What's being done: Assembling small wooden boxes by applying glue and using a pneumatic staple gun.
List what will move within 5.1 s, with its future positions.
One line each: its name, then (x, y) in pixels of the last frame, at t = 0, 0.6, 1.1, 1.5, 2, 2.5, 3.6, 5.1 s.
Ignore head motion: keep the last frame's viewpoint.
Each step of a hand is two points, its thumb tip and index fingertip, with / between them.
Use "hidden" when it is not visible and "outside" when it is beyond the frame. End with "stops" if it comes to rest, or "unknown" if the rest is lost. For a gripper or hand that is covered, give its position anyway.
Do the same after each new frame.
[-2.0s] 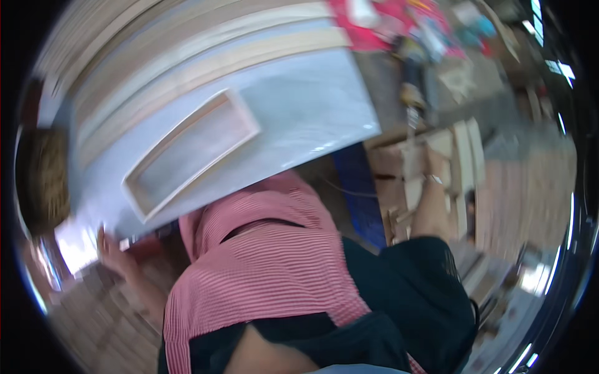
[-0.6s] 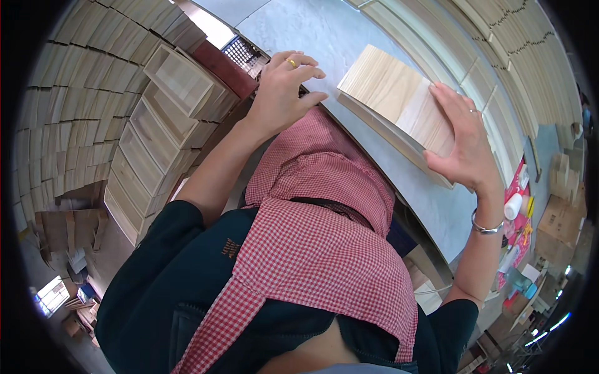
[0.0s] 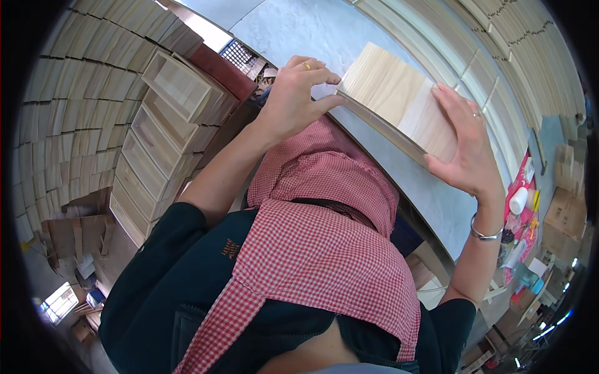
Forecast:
rectangular wooden box frame: (384, 128) (384, 128) (384, 128) (384, 128) (388, 138) (394, 138) hidden hidden
thin wooden base panel: (398, 101) (395, 105) (394, 101) (415, 119) (415, 119) (430, 123) (427, 121) (406, 118)
yellow pneumatic staple gun: (498, 253) (498, 253) (498, 253) (498, 253) (498, 253) (498, 253) (498, 253) (487, 238)
left hand: (337, 100)/(335, 82) (335, 98)/(333, 85) (331, 98)/(328, 86) (328, 95)/(327, 84) (324, 93)/(325, 83) (349, 102)/(345, 89) (433, 171)/(442, 152) (447, 171)/(459, 151)
right hand: (434, 154)/(437, 94) (426, 155)/(429, 98) (425, 143)/(437, 97) (456, 195)/(459, 191) (449, 188)/(450, 187) (463, 179)/(466, 173) (460, 154)/(469, 147) (470, 248)/(480, 246)

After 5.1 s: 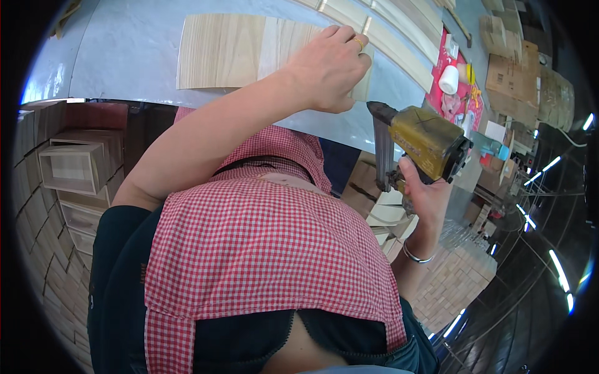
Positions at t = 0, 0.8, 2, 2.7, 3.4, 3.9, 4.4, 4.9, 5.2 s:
rectangular wooden box frame: hidden hidden hidden hidden (287, 84) (284, 84) (281, 84) (233, 57) (234, 60)
thin wooden base panel: (273, 54) (273, 57) (271, 64) (274, 64) (273, 49) (280, 51) (275, 48) (271, 42) (268, 42)
yellow pneumatic staple gun: (421, 145) (424, 125) (420, 116) (428, 75) (410, 120) (393, 122) (392, 117) (334, 106) (325, 104)
left hand: (346, 88)/(352, 61) (348, 86)/(353, 60) (347, 93)/(352, 63) (347, 97)/(351, 64) (201, 78)/(227, 13) (246, 75)/(247, 14) (247, 74)/(247, 15) (239, 79)/(248, 13) (237, 80)/(251, 15)
right hand: (406, 160)/(418, 151) (404, 141)/(410, 140) (399, 138)/(401, 143) (412, 99)/(418, 102) (397, 140)/(416, 123) (379, 138)/(386, 142) (375, 144)/(393, 126) (322, 148)/(348, 111) (311, 148)/(337, 112)

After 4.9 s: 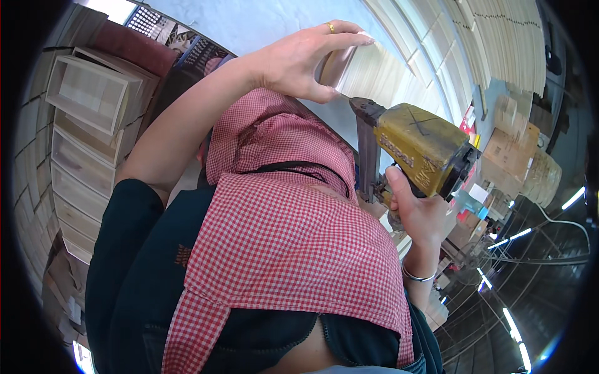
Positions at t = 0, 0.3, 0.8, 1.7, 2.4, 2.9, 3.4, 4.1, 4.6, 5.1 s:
rectangular wooden box frame: (337, 67) (336, 70) (334, 61) (334, 61) (363, 78) (324, 64) (323, 63) (384, 102) outside (55, 141)
thin wooden base panel: (388, 79) (386, 78) (368, 59) (368, 59) (387, 67) (380, 83) (380, 84) (416, 67) outside (54, 154)
yellow pneumatic staple gun: (416, 150) (412, 144) (419, 125) (440, 59) (471, 92) (473, 111) (474, 104) (476, 169) (440, 175) hidden
left hand: (328, 87)/(368, 40) (326, 87)/(370, 42) (313, 75)/(336, 17) (339, 84)/(334, 22) (352, 96)/(358, 53) (372, 115)/(390, 91) (372, 114)/(391, 93) (371, 87)/(381, 52) (222, 33)/(198, 15) (74, 169)/(63, 157)
right hand: (387, 174)/(409, 152) (381, 171)/(402, 150) (390, 159)/(410, 145) (425, 101)/(434, 104) (439, 127)/(447, 122) (445, 138)/(445, 144) (445, 130)/(441, 147) (455, 177)/(456, 176) (427, 181)/(440, 181) (450, 146)/(454, 145)

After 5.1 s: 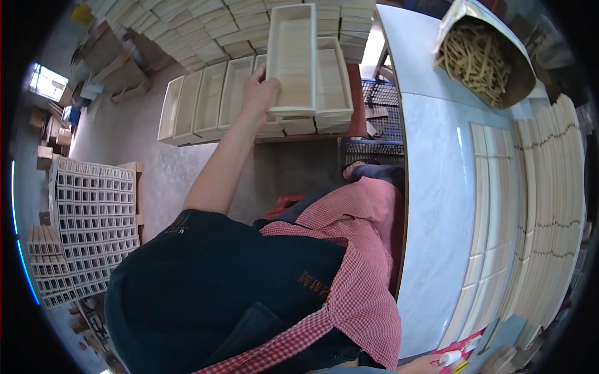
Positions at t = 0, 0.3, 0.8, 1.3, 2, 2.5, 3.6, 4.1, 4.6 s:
rectangular wooden box frame: (292, 61) (288, 79) (292, 83) (289, 80) (357, 89) stops
thin wooden base panel: (293, 64) (288, 81) (292, 84) (288, 82) hidden hidden hidden hidden hidden
grooved folding wooden strip: (479, 229) (479, 229) (479, 229) (479, 229) (466, 220) (480, 231) (464, 220) (468, 218) (469, 220)
left hand: (278, 85)/(280, 71) (273, 97)/(276, 86) (278, 105)/(282, 93) (277, 105)/(277, 97) (412, 134)/(430, 115) (455, 130)/(459, 131) (441, 158)/(439, 151) (448, 170)/(444, 161) (475, 183)/(464, 174)
right hand: (441, 354)/(443, 357) (461, 279)/(471, 273) (346, 108)/(351, 107) (341, 116)/(343, 112) (445, 313)/(460, 305) (451, 321)/(454, 324) (434, 248)/(444, 254) (436, 245)/(444, 253) (438, 243)/(445, 252)

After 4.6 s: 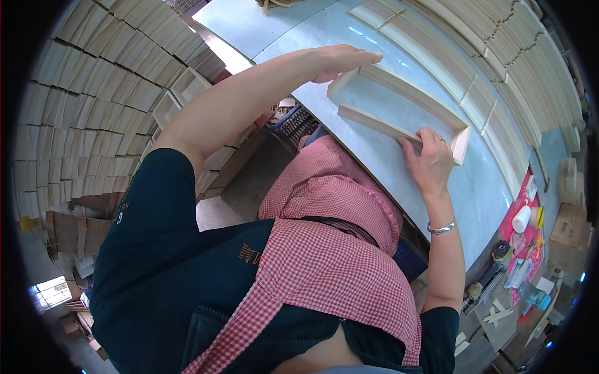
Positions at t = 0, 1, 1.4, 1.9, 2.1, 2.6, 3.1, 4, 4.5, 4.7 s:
grooved folding wooden strip: (412, 93) (429, 130) (442, 134) (449, 134) (454, 134) (446, 125) (444, 125) (438, 121) stops
left hand: (380, 60)/(369, 63) (383, 56)/(374, 67) (393, 99)/(390, 82) (406, 113)/(410, 108) (403, 107)/(407, 105) (397, 94)/(402, 91) (395, 99)/(396, 89) (357, 145)/(368, 103) (358, 143)/(381, 87) (364, 139)/(386, 85)
right hand: (404, 139)/(418, 140) (392, 131)/(406, 133) (397, 143)/(409, 143) (418, 176)/(427, 176) (420, 184)/(430, 182) (449, 206)/(479, 197) (455, 185)/(492, 163) (461, 190)/(484, 153) stops

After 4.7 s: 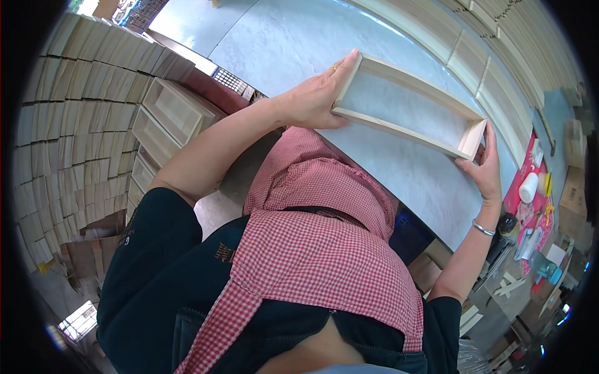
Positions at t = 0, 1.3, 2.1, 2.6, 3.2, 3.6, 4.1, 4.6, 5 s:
grooved folding wooden strip: (419, 86) (422, 93) (425, 96) (437, 98) stops
tan rubber band: hidden hidden hidden hidden hidden hidden (431, 26) (409, 166) (451, 79)
left hand: (341, 119)/(355, 55) (336, 118)/(367, 51) (337, 107)/(371, 51) (350, 106)/(386, 55) (309, 28)/(325, 9) outside (417, 47)/(419, 53) (400, 153)/(393, 142) (382, 23)/(354, 28)
right hand: (457, 162)/(483, 119) (451, 176)/(480, 131) (453, 182)/(483, 136) (457, 186)/(488, 146) (456, 205)/(486, 167) (462, 213)/(487, 183) (461, 146)/(493, 115) (390, 203)/(407, 199) (495, 176)/(504, 184)

